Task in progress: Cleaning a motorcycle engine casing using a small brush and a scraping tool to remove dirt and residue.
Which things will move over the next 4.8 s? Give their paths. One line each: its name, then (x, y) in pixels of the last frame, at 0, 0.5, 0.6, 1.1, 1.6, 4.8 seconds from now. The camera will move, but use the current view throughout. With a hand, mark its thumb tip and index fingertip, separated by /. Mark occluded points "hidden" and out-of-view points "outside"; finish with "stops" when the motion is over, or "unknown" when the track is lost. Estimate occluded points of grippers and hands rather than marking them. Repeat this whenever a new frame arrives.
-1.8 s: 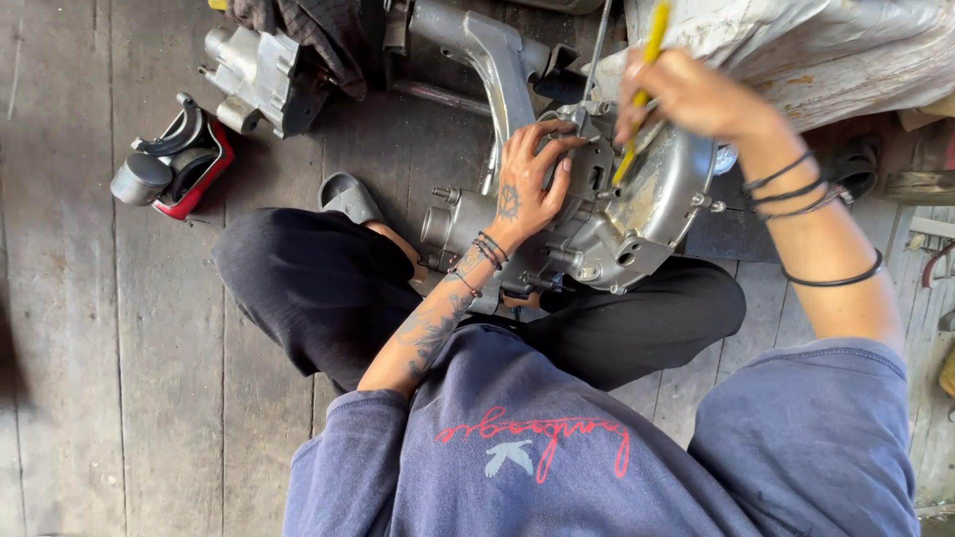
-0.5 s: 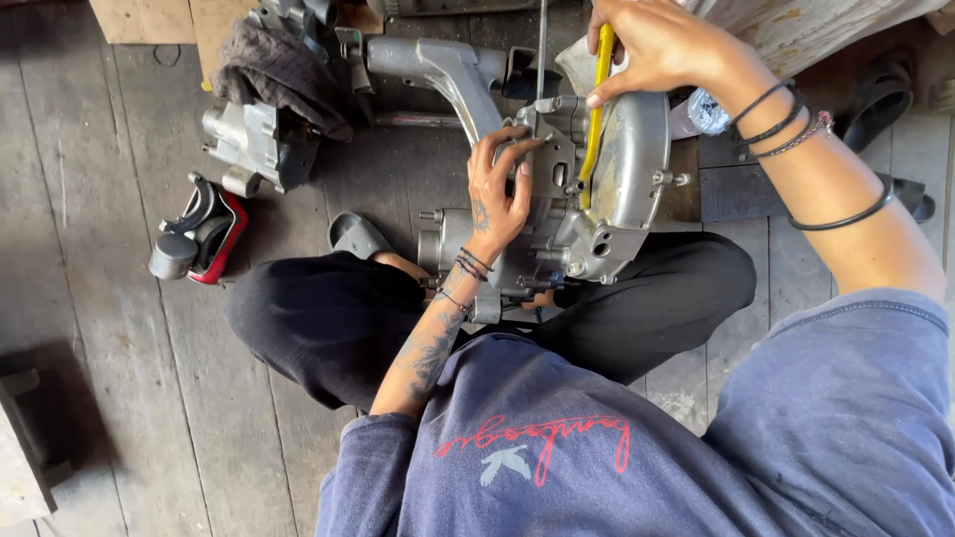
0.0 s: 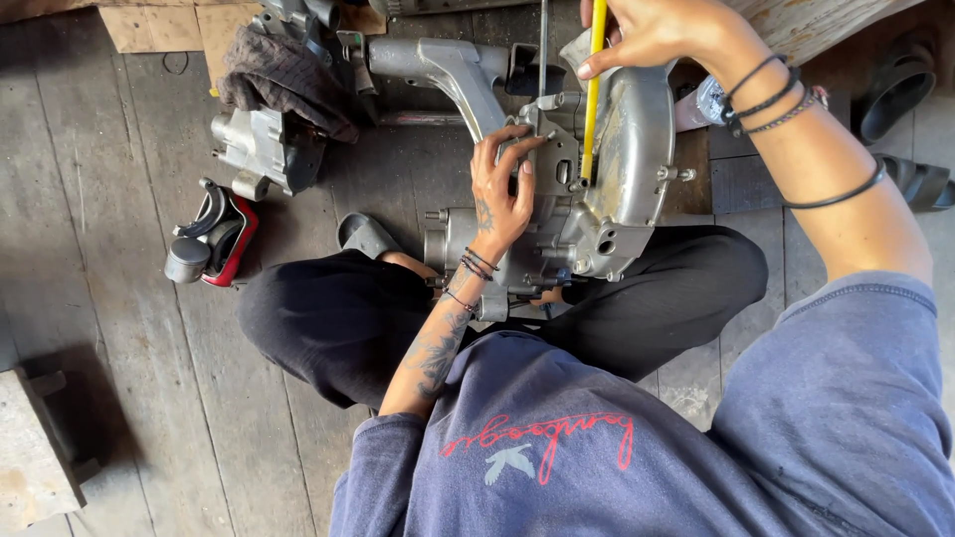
small yellow-handled brush: (594, 82) (585, 110) (596, 91) (589, 93) (590, 120) (582, 131)
right hand: (588, 76)/(592, 28) (581, 104)/(582, 54) (588, 70)/(603, 23) (586, 88)/(595, 33) (597, 121)/(600, 68) (583, 143)/(588, 105)

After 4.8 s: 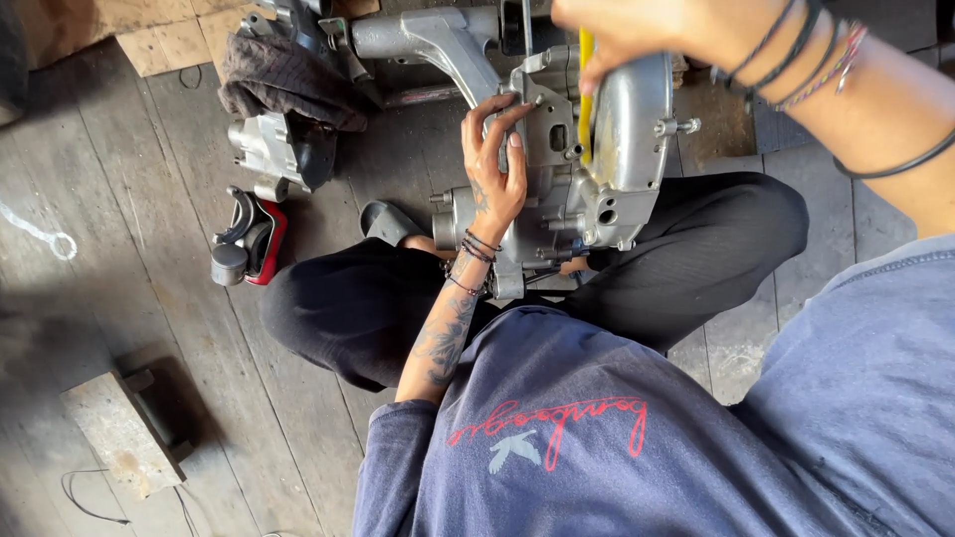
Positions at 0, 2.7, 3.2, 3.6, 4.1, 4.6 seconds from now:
small yellow-handled brush: (586, 82) hidden hidden hidden (492, 156) (495, 222)
left hand: (518, 133)/(530, 107) (509, 133)/(507, 94) (508, 134)/(509, 100) (505, 141)/(513, 106) (477, 157)/(512, 147) (499, 224)/(494, 214)

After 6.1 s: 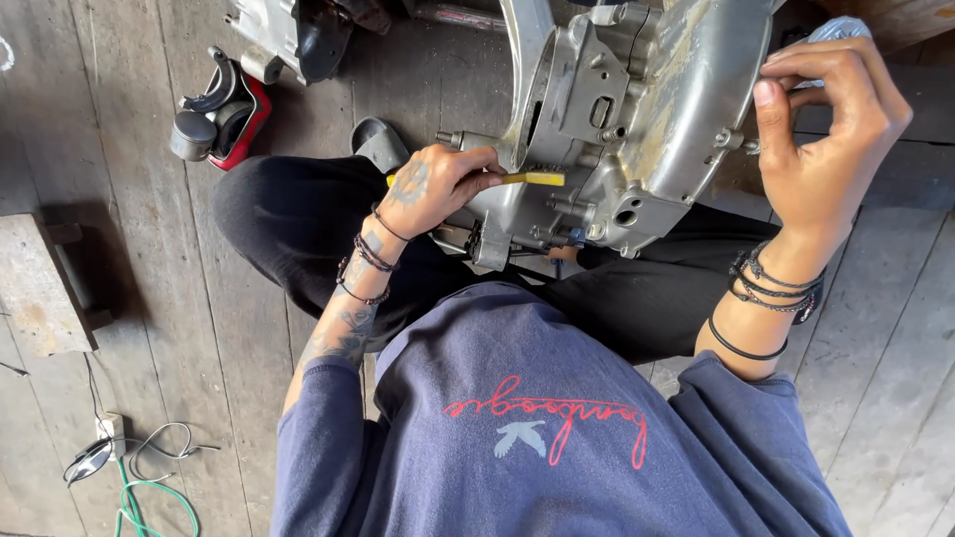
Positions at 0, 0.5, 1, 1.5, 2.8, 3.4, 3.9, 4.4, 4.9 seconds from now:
small yellow-handled brush: (475, 179) (455, 165) (453, 163) (451, 167) (463, 167) (461, 148) (464, 159) (493, 151) (507, 164)
left hand: (497, 181)/(491, 175) (479, 168)/(471, 162) (479, 165)/(471, 162) (476, 168)/(466, 164) (493, 166)/(483, 161) (490, 149)/(482, 147) (493, 153)/(519, 131) (487, 153)/(536, 94) (518, 152)/(538, 70)

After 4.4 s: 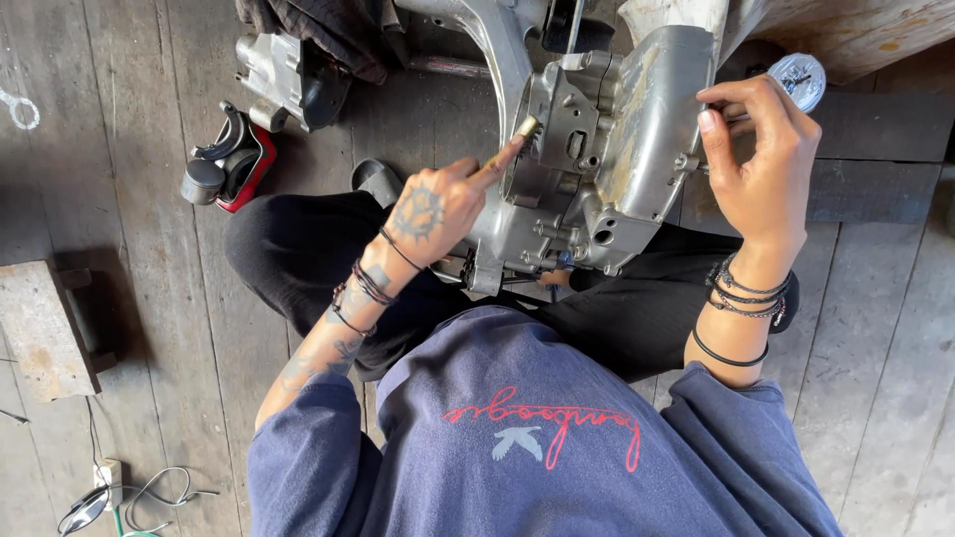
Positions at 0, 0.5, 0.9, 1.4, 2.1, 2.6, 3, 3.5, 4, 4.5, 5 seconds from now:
small yellow-handled brush: (477, 179) (491, 191) (494, 211) (500, 239) (504, 227) (499, 246) (493, 223) (464, 137) (486, 102) (519, 122) (458, 106)
left hand: (472, 181)/(514, 128) (501, 180)/(515, 107) (504, 197)/(517, 128) (509, 230)/(515, 168) (515, 224)/(522, 168) (516, 233)/(532, 191) (505, 210)/(531, 169) (515, 150)/(524, 140) (539, 114)/(534, 115) (565, 117)/(565, 111) (507, 96)/(502, 95)

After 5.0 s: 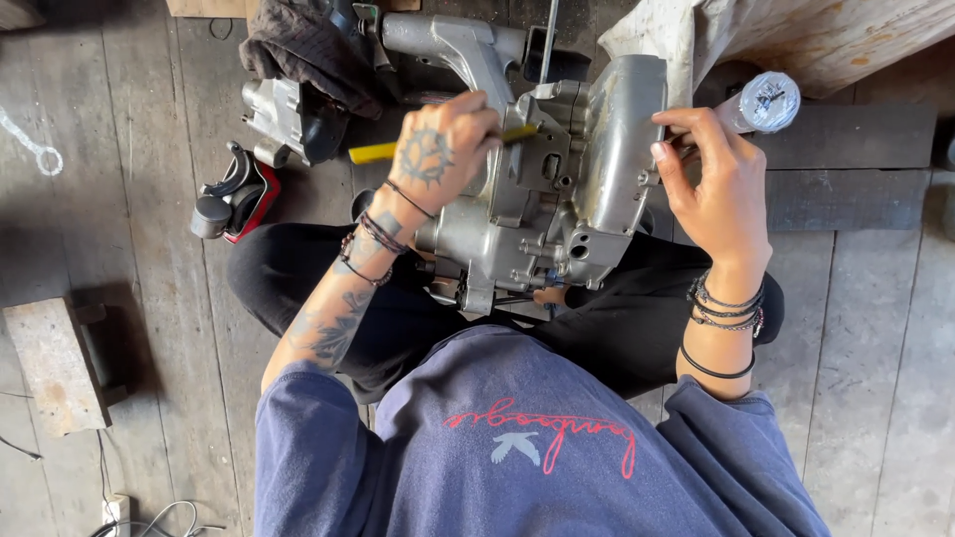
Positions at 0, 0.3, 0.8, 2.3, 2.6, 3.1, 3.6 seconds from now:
small yellow-handled brush: (443, 142) (427, 126) (441, 121) (472, 53) (420, 58) (428, 115) (430, 146)
left hand: (488, 131)/(483, 130) (479, 127)/(473, 123) (485, 114)/(477, 118) (495, 100)/(500, 95) (476, 82)/(477, 70) (480, 134)/(481, 123) (481, 168)/(473, 158)

